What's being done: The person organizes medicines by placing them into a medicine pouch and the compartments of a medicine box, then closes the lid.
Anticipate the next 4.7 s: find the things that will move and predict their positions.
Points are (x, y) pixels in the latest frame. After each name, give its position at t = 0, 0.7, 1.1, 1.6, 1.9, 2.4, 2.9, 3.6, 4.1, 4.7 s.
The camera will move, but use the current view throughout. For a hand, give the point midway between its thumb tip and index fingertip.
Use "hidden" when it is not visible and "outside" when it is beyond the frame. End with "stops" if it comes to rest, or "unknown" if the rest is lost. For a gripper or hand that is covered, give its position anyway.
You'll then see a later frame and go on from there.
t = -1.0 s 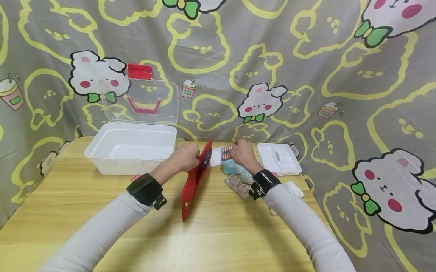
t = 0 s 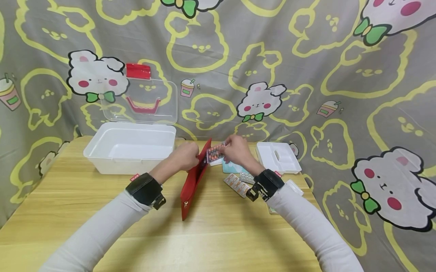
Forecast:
blister pack of red capsules: (216, 154) (209, 162) (206, 165) (204, 168) (203, 170) (202, 172) hidden hidden hidden hidden
right hand: (221, 148) (213, 155) (210, 159) (208, 162) (206, 164) (206, 166) (205, 166) (216, 153) (228, 170) (227, 185)

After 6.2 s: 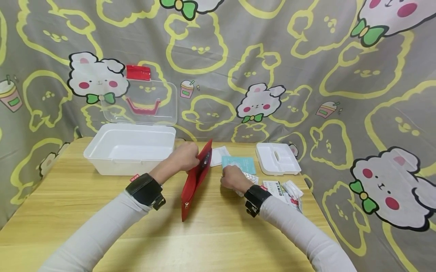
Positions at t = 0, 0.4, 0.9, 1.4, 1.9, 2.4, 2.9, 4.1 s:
blister pack of orange tablets: (235, 190) (230, 187) (229, 186) (224, 178) (222, 179) (220, 171) (216, 157) (203, 167)
right hand: (224, 182) (227, 174) (227, 173) (224, 165) (223, 164) (225, 158) (226, 142) (204, 159)

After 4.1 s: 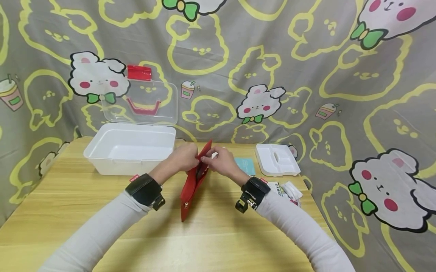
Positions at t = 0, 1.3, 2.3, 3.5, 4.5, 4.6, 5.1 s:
right hand: (204, 159) (203, 164) (204, 164) (252, 170) (254, 182) stops

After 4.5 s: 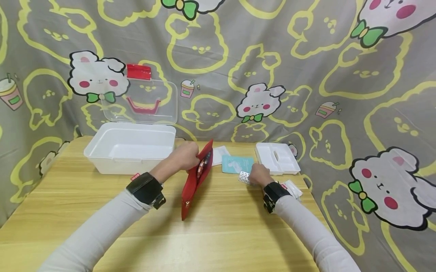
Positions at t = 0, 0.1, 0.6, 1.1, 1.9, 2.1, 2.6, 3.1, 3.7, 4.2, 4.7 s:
silver blister pack of white pills: (246, 178) (246, 177) (245, 179) (241, 175) (233, 161) (231, 156) (221, 151) (216, 155) (211, 155) (209, 155) (207, 157)
right hand: (254, 180) (254, 181) (254, 179) (250, 176) (238, 159) (236, 154) (228, 149) (222, 153) (219, 151) (210, 151) (208, 152)

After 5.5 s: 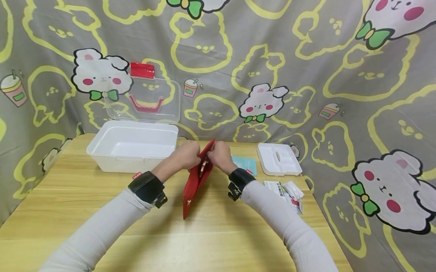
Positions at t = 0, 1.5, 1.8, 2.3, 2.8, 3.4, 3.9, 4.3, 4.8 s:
white sachet: hidden (221, 154) (221, 155) (221, 161) (219, 173) (219, 176) (219, 179) stops
left hand: (194, 162) (193, 160) (193, 160) (192, 160) (193, 161) (193, 161) (193, 163) (193, 167) (190, 170)
right hand: (210, 154) (213, 169) (213, 173) (224, 177) (232, 185) (227, 177) (225, 181) (226, 184) (231, 181)

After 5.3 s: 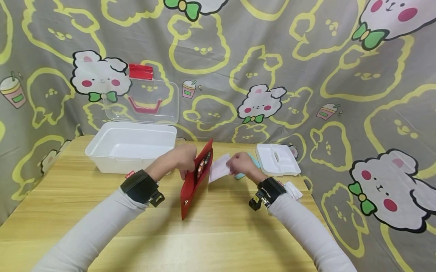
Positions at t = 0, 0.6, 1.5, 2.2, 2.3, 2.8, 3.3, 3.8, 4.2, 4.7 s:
white sachet: (220, 168) (220, 153) (210, 168) (203, 172) (202, 174) (200, 177) (200, 181) (198, 183) stops
right hand: (228, 166) (228, 149) (218, 158) (209, 161) (207, 164) (205, 170) (202, 177) (200, 179) (199, 183) (200, 186)

